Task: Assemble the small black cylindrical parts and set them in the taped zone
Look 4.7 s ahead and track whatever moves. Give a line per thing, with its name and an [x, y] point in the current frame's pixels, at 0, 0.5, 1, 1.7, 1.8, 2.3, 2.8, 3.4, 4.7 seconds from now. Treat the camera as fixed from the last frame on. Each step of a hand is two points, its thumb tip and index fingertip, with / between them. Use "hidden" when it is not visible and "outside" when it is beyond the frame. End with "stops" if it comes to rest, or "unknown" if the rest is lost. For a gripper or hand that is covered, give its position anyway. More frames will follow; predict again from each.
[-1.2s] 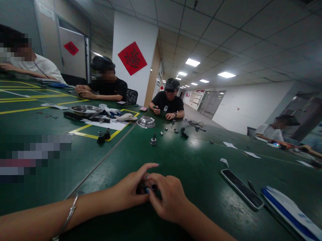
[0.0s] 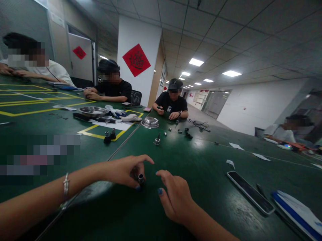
small black cylindrical part: [141, 181] [93, 145] [99, 132] stops
small black cylindrical part: [107, 138] [107, 138] [107, 138] [109, 137] [110, 137] hidden hidden [118, 140] [156, 199]
left hand: [138, 187]/[154, 166] [95, 141]/[98, 140] [102, 135]/[101, 121] [110, 136]/[109, 135] [111, 137]/[110, 135] [113, 136]/[113, 135] [113, 135]/[112, 139] [119, 144]/[121, 137] [153, 216]/[165, 193]
right hand: [160, 190]/[156, 175] [156, 195]/[150, 183] [156, 195]/[151, 185] [154, 198]/[149, 192] [154, 198]/[149, 193] [153, 200]/[148, 197] [153, 203]/[148, 199] [153, 204]/[148, 199] [154, 200]/[154, 182]

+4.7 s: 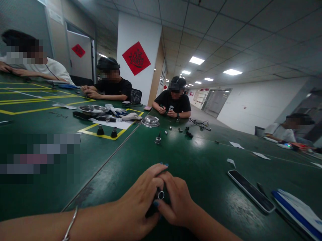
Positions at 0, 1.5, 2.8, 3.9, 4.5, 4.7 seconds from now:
small black cylindrical part: [159, 198] [152, 184] [154, 184] [151, 183] [156, 184] [151, 190]
left hand: [155, 214]/[168, 191] [159, 191]/[161, 168] [158, 193]/[161, 170] [158, 193]/[162, 173] [157, 192]/[165, 183] [149, 199]/[155, 196]
right hand: [156, 199]/[156, 181] [161, 189]/[155, 186] [158, 189]/[155, 181] [159, 190]/[154, 188] [165, 181]/[166, 171] [168, 180]/[166, 169]

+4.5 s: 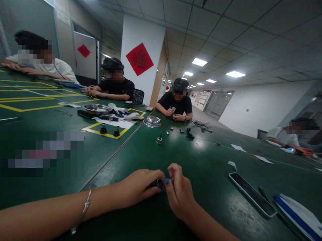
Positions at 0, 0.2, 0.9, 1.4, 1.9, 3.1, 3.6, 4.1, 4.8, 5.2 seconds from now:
small black cylindrical part: [157, 183] [152, 188] [95, 135] [97, 133] [99, 130] stops
small black cylindrical part: [116, 132] [116, 132] [116, 132] [116, 132] hidden hidden [164, 194] [158, 192] stops
left hand: [158, 191]/[166, 182] [150, 197]/[157, 194] [98, 131]/[95, 119] [103, 129]/[99, 112] [120, 135]/[121, 124] unknown
right hand: [167, 181]/[167, 170] [169, 179]/[168, 169] [162, 185]/[157, 177] [160, 186]/[155, 180] [157, 189]/[151, 183] [156, 196]/[151, 190] [166, 185]/[162, 177] [160, 189]/[155, 179] [160, 190]/[155, 182] [159, 187]/[156, 179]

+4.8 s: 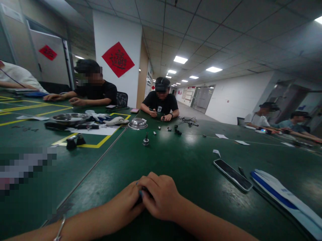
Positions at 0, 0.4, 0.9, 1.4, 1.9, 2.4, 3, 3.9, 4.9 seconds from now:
small black cylindrical part: [71, 143] [71, 143] [71, 143] [71, 143] [71, 143] [71, 143] [71, 143] [71, 143] [110, 153]
small black cylindrical part: [139, 197] [141, 196] [141, 193] [139, 192] [138, 191] [139, 189] [139, 167] [90, 142] [90, 142]
left hand: [145, 204]/[152, 197] [146, 205]/[153, 198] [146, 201]/[151, 194] [147, 195]/[154, 185] [148, 194]/[158, 179] [148, 194]/[156, 179] [138, 170]/[142, 155] [67, 143]/[61, 134] [105, 158]/[110, 157]
right hand: [143, 194]/[138, 188] [143, 191]/[139, 183] [146, 189]/[138, 182] [147, 188]/[144, 185] [146, 188]/[144, 185] [148, 190]/[141, 178] [149, 186]/[146, 174] [143, 196]/[137, 186] [143, 198]/[136, 190]

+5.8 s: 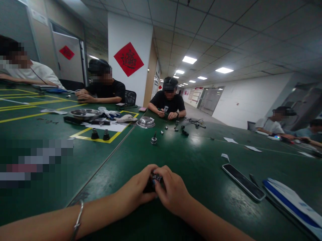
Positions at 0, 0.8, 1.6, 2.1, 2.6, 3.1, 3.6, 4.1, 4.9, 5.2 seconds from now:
small black cylindrical part: [153, 181] [151, 185] [149, 183] [149, 183] [148, 182] [147, 183] [148, 184] [147, 183] [147, 185] [155, 182]
left hand: [155, 195]/[159, 174] [154, 196]/[160, 168] [155, 192]/[159, 165] [156, 191]/[158, 165] [155, 193]/[160, 168] [156, 192]/[160, 172] [156, 193]/[161, 170] [156, 193]/[161, 171] [155, 193]/[160, 166] [155, 190]/[161, 182]
right hand: [157, 182]/[152, 175] [154, 188]/[149, 178] [156, 190]/[152, 185] [156, 189]/[153, 182] [154, 189]/[152, 181] [155, 188]/[151, 185] [155, 189]/[151, 182] [155, 188]/[149, 185] [150, 183]/[152, 182] [163, 170]/[161, 173]

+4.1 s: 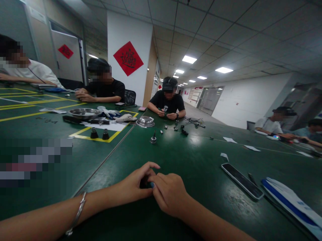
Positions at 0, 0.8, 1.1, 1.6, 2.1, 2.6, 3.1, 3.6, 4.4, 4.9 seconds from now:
small black cylindrical part: [146, 182] [146, 184] [154, 181] [121, 178] [82, 141] [86, 132] stops
left hand: [155, 192]/[160, 170] [154, 192]/[160, 165] [154, 189]/[160, 181] [117, 189]/[125, 183] [91, 139]/[86, 132] [90, 132]/[76, 121] [94, 137]/[98, 125] [108, 142]/[109, 134] [112, 141]/[109, 130] [109, 137]/[111, 134]
right hand: [154, 187]/[149, 183] [149, 181]/[151, 181] [162, 169]/[160, 172] [157, 181]/[151, 176] [155, 189]/[149, 188] [154, 191]/[150, 192] [156, 187]/[153, 191] [153, 188]/[154, 195] stops

